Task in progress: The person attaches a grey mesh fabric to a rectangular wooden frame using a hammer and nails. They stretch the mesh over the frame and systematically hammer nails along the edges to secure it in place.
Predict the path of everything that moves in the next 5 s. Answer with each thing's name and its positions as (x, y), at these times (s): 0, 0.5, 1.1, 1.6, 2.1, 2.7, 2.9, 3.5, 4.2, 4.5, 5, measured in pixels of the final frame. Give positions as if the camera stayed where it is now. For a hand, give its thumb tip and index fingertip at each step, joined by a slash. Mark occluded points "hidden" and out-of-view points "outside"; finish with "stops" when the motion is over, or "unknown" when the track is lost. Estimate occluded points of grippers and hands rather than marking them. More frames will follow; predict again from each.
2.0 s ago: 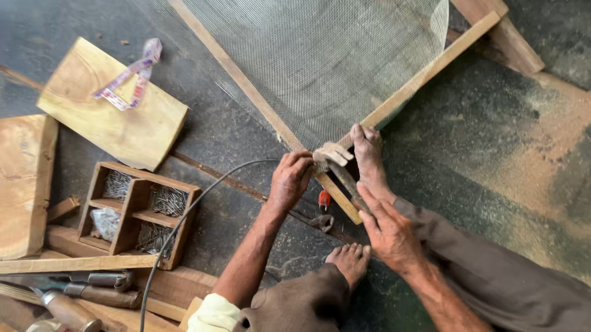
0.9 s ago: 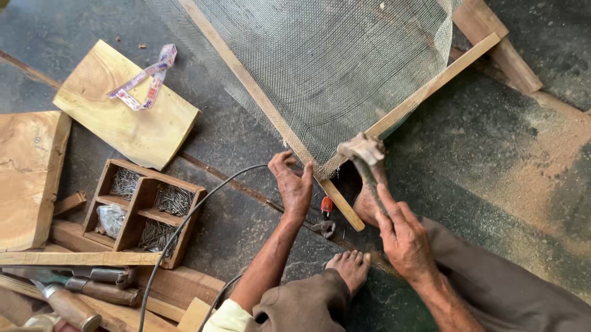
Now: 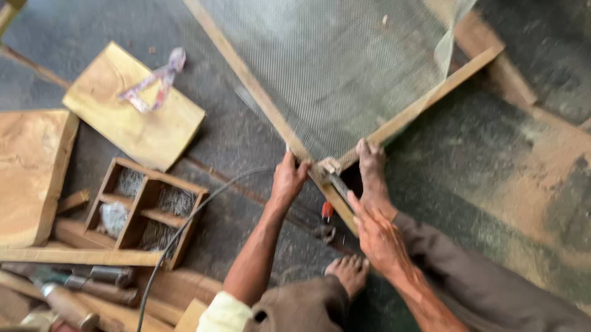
claw hammer: (344, 191) (355, 188) (352, 187) (348, 197) (348, 194) (335, 198) (332, 197) (481, 188) (530, 227) stops
wooden frame with grey mesh: (328, 46) (328, 46) (328, 46) (328, 46) (328, 46) (328, 46) (328, 46) (328, 46) (318, 33) (307, 16) (315, 6)
left hand: (309, 157)/(303, 150) (311, 160)/(300, 158) (312, 158)/(300, 152) (310, 155)/(302, 151) (307, 150)/(302, 153) (308, 153)/(302, 156) (307, 150)/(301, 154) (308, 145)/(302, 149) (312, 148)/(300, 152) (336, 160)/(322, 163) (335, 166)/(323, 171)
right hand: (360, 219)/(354, 188) (369, 218)/(362, 192) (365, 218)/(364, 194) (361, 228)/(357, 206) (358, 222)/(353, 197) (349, 224)/(343, 197) (353, 223)/(347, 193) (496, 196)/(493, 194) (353, 217)/(362, 209) (387, 223)/(389, 220) (417, 163)/(413, 166)

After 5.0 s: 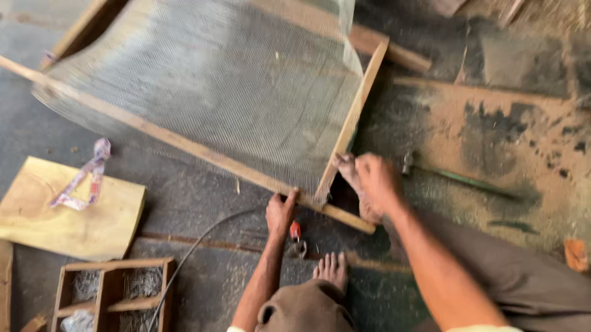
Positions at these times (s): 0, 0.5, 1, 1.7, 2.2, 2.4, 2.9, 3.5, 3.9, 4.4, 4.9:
claw hammer: (452, 178) (452, 178) (452, 178) (452, 178) (452, 178) hidden hidden hidden (375, 204) (376, 213) (365, 217)
wooden frame with grey mesh: (226, 69) (233, 73) (249, 88) stops
left hand: (293, 190)/(286, 199) (288, 179)/(280, 185) (257, 172)/(254, 178) (265, 168)/(259, 177) (259, 167)/(260, 168) (271, 166)/(261, 175) (81, 289)/(70, 291) (55, 273)/(54, 278) (196, 251)/(198, 253) (253, 251)/(254, 247) (293, 184)/(293, 179)
right hand: (356, 162)/(355, 166) (320, 215)/(309, 191) (325, 224)/(312, 199) (312, 224)/(313, 208) (323, 192)/(322, 179) (324, 175)/(325, 163) (281, 257)/(271, 243) (369, 160)/(361, 139) (371, 215)/(362, 186) (370, 227)/(368, 196) (360, 228)/(358, 200)

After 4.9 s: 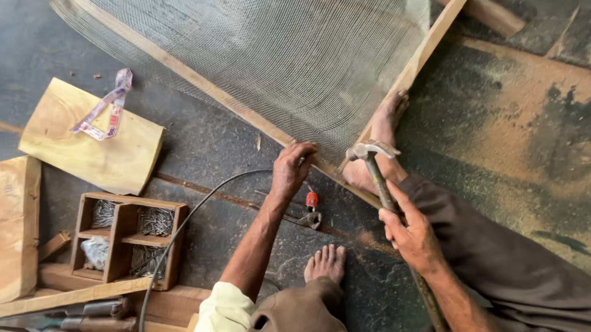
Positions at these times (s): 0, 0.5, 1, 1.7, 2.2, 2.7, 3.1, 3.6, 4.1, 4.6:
claw hammer: (390, 203) (367, 201) (352, 187) (352, 186) (350, 187) (356, 194) (347, 196) (347, 213) (339, 224) (334, 224)
small metal nail: (310, 159) (322, 166) (317, 158) hidden hidden hidden hidden hidden hidden hidden
left hand: (316, 156)/(316, 151) (322, 165)/(321, 158) (320, 163)/(318, 157) (299, 163)/(304, 139) (290, 161)/(303, 141) (287, 165)/(302, 143) (289, 166)/(301, 144) (166, 214)/(144, 203) (120, 222)/(109, 223) (80, 221)/(78, 224)
right hand: (382, 216)/(385, 184) (362, 211)/(362, 183) (350, 202)/(346, 175) (350, 207)/(348, 181) (348, 208)/(347, 183) (351, 216)/(348, 192) (344, 218)/(343, 194) (341, 233)/(333, 205) (336, 243)/(329, 217) (334, 235)/(328, 210)

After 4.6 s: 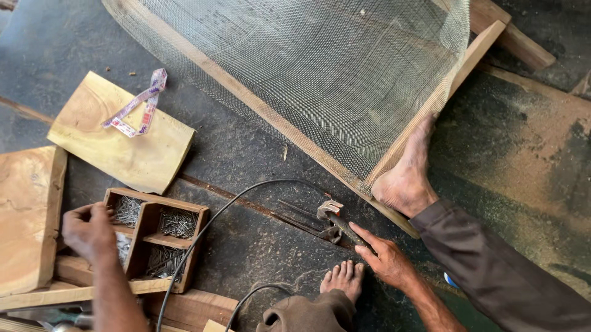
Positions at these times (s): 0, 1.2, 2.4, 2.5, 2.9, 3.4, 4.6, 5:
claw hammer: (353, 235) (389, 218) (364, 188) (361, 187) (364, 180) (357, 182) (351, 211) (350, 207)
small metal nail: (108, 211) (326, 161) (328, 159) (331, 162) (326, 163) hidden hidden hidden
left hand: (102, 206)/(98, 209) (329, 166)/(330, 161) (332, 163)/(330, 157) (332, 163)/(331, 157) (324, 168)/(325, 156) (302, 169)/(311, 147) (306, 181)/(316, 163) (165, 226)/(160, 219)
right hand: (358, 246)/(352, 221) (391, 235)/(390, 212) (362, 204)/(365, 174) (362, 205)/(364, 174) (366, 204)/(369, 175) (360, 207)/(362, 182) (351, 221)/(351, 195) (350, 221)/(346, 195)

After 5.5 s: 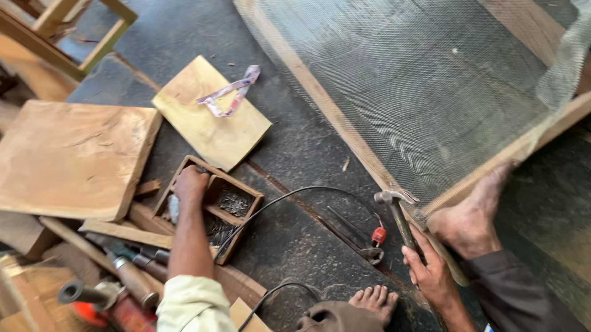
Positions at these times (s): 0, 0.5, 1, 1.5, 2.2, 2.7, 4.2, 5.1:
claw hammer: (408, 236) (402, 235) (417, 234) (451, 219) (433, 177) (412, 177) (411, 174) outside
small metal nail: hidden hidden (336, 173) (377, 156) (378, 154) (373, 160) hidden hidden
left hand: (202, 175)/(197, 173) (224, 154)/(221, 155) (336, 174)/(335, 166) (379, 157)/(380, 153) (379, 158)/(378, 154) (373, 159)/(375, 154) (352, 152)/(370, 140) (364, 160)/(377, 142)
right hand: (403, 250)/(406, 224) (393, 252)/(396, 228) (405, 248)/(407, 225) (433, 235)/(436, 212) (412, 203)/(422, 174) (403, 196)/(410, 166) (397, 200)/(403, 170) outside

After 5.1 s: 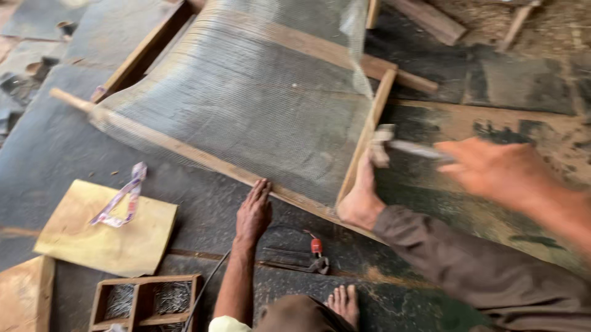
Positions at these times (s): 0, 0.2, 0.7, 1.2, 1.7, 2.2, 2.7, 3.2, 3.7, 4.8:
claw hammer: (425, 151) (518, 192) (517, 269) (538, 272) (538, 272) (538, 272) (528, 259) (518, 246) (547, 247) (408, 215)
wooden frame with grey mesh: (249, 106) (249, 106) (249, 106) (249, 106) (249, 106) (254, 92) (317, 98) (321, 114) stops
left hand: (265, 202)/(267, 183) (266, 206)/(265, 186) (267, 208)/(264, 185) (271, 207)/(267, 181) (272, 203)/(269, 180) (270, 210)/(268, 183) (352, 207)/(370, 189) (325, 198)/(341, 183) (313, 193)/(331, 177) (306, 199)/(319, 180)
right hand: (455, 176)/(448, 148) (541, 210)/(542, 191) (510, 285)/(520, 276) (489, 263)/(509, 255) (426, 277)/(434, 255) (360, 249)/(366, 239) (485, 210)/(486, 205) (507, 255)/(529, 256) (523, 268)/(546, 264) (408, 237)/(408, 210)

